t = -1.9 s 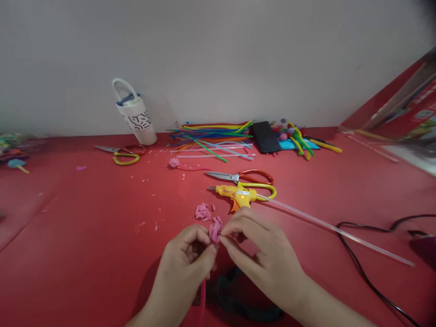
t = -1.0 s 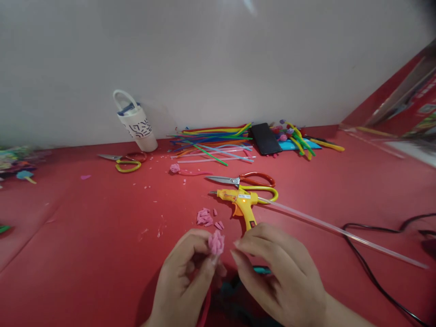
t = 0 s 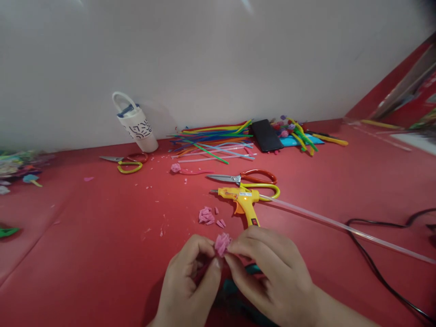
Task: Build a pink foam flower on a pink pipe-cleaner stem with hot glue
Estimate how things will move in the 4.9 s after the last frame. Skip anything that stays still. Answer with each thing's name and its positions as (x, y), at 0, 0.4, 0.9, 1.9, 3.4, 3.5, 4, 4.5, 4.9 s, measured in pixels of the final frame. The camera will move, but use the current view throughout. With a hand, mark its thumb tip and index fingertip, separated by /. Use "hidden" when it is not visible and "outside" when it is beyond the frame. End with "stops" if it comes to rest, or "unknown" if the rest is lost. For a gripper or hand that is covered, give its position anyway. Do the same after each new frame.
pink foam flower on pipe-cleaner stem: (222, 244) (221, 248) (218, 265) (224, 253) (226, 248) (225, 248) (225, 249) (214, 252) (192, 250)
left hand: (217, 257)/(215, 268) (213, 259)/(217, 270) (210, 272)/(216, 280) (220, 260)/(219, 274) (214, 257)/(220, 268) (215, 259)/(222, 269) (215, 258)/(220, 271) (205, 253)/(209, 263) (184, 254)/(192, 274)
right hand: (234, 250)/(228, 259) (233, 258)/(227, 264) (239, 276)/(232, 287) (239, 261)/(232, 269) (238, 256)/(229, 257) (237, 257)/(230, 258) (239, 261)/(231, 265) (250, 256)/(244, 272) (240, 213)/(249, 224)

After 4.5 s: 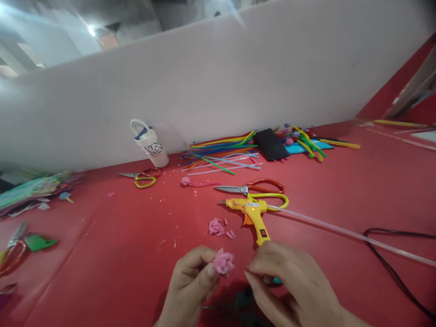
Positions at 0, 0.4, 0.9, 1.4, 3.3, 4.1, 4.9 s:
pink foam flower on pipe-cleaner stem: (223, 263) (203, 260) (204, 283) (219, 270) (197, 228) (197, 228) (188, 225)
yellow hot glue gun: (250, 209) (251, 208) (249, 200) (273, 213) (269, 261) (269, 260) (265, 248)
left hand: (215, 263)/(220, 273) (196, 263)/(204, 282) (196, 286)/(198, 280) (212, 274)/(211, 279) (205, 239)/(200, 245) (205, 239)/(203, 245) (195, 235)/(195, 240)
right hand: (256, 266)/(250, 280) (248, 224)/(259, 236) (248, 211)/(255, 216) (251, 236)/(245, 237) (245, 268)/(246, 273) (242, 270)/(240, 270) (246, 252)/(241, 242)

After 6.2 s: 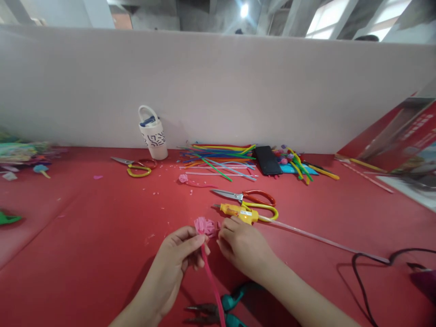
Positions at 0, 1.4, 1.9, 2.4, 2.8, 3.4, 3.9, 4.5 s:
pink foam flower on pipe-cleaner stem: (201, 226) (215, 242) (219, 246) (219, 251) (219, 248) (221, 255) stops
left hand: (205, 236)/(201, 246) (221, 255)/(218, 259) (224, 259)/(221, 264) (225, 266)/(221, 270) (222, 263)/(221, 265) (223, 271)/(220, 276) (224, 262)/(218, 272) (218, 262)/(212, 283)
right hand: (222, 235)/(223, 242) (231, 246)/(231, 254) (230, 247)/(230, 256) (231, 253)/(233, 262) (234, 252)/(227, 251) (231, 254)/(231, 261) stops

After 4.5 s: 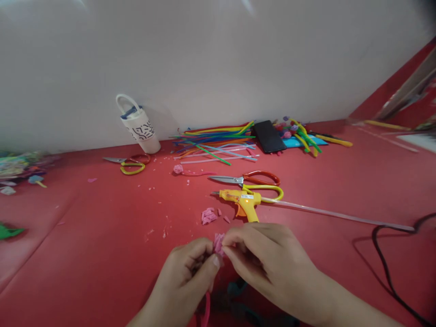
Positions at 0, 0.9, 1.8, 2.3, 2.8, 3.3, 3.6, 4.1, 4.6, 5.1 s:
pink foam flower on pipe-cleaner stem: (219, 244) (217, 247) (213, 281) (216, 275) (210, 243) (216, 250) (216, 250) (191, 225) (188, 213) (185, 211)
yellow hot glue gun: (245, 199) (245, 199) (245, 199) (245, 199) (245, 199) (245, 199) (245, 199) (244, 201) (244, 190) (255, 207)
left hand: (217, 253)/(212, 276) (210, 257)/(217, 274) (206, 282)/(210, 264) (200, 273)/(210, 286) (215, 251)/(211, 273) (218, 260)/(213, 283) (220, 265)/(213, 288) (201, 236)/(208, 241) (191, 224)/(199, 228) (189, 220)/(190, 229)
right hand: (228, 248)/(228, 254) (236, 256)/(227, 262) (231, 292)/(243, 311) (251, 291)/(227, 295) (240, 253)/(230, 259) (230, 257)/(224, 262) (230, 258)/(225, 263) (245, 211)/(262, 219) (244, 198)/(245, 200) (249, 230)/(243, 230)

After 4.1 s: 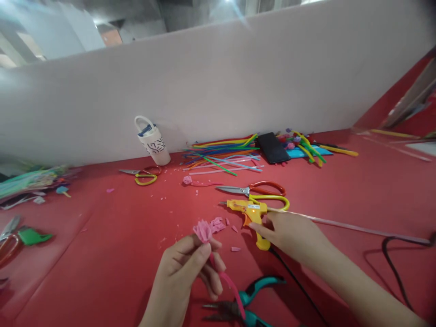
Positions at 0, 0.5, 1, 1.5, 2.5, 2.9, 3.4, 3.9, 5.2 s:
pink foam flower on pipe-cleaner stem: (203, 233) (200, 222) (196, 220) (198, 222) (197, 220) (197, 223) (195, 224) (195, 224) (201, 223)
yellow hot glue gun: (251, 211) (251, 200) (262, 215) (257, 231) (253, 256) (246, 269) (239, 277) (235, 281) (268, 244)
left hand: (213, 242)/(218, 247) (203, 232)/(210, 236) (201, 228)/(201, 236) (203, 229)/(201, 239) (201, 229)/(200, 240) (201, 232)/(201, 244) (200, 233)/(196, 248) (197, 233)/(197, 248) (202, 233)/(203, 243)
right hand: (253, 221)/(270, 229) (251, 208)/(252, 210) (256, 238)/(250, 238) (243, 238)/(252, 258) (243, 256)/(252, 266) (244, 260)/(246, 267) (246, 267)/(244, 267) (241, 274)/(242, 272) (251, 253)/(248, 243)

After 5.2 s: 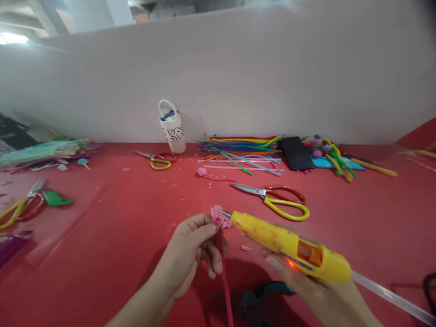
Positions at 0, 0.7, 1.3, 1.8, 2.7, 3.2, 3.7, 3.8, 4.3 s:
pink foam flower on pipe-cleaner stem: (217, 214) (215, 211) (214, 212) (214, 212) (213, 211) (216, 212) (208, 207) (207, 207) (219, 216)
yellow hot glue gun: (292, 249) (287, 253) (286, 250) (286, 250) (279, 253) (280, 266) (288, 218) (280, 217) (261, 210)
left hand: (218, 224)/(218, 234) (216, 221)/(215, 232) (215, 222)/(216, 232) (216, 222)/(216, 232) (216, 221)/(213, 232) (213, 222)/(216, 230) (206, 215)/(209, 222) (206, 214)/(209, 222) (220, 225)/(221, 237)
right hand: (270, 254)/(267, 243) (267, 259)/(265, 240) (265, 260)/(264, 237) (262, 260)/(257, 236) (259, 256)/(260, 258) (258, 259)/(272, 275) (271, 229)/(276, 246) (268, 223)/(272, 235) (260, 220)/(259, 223)

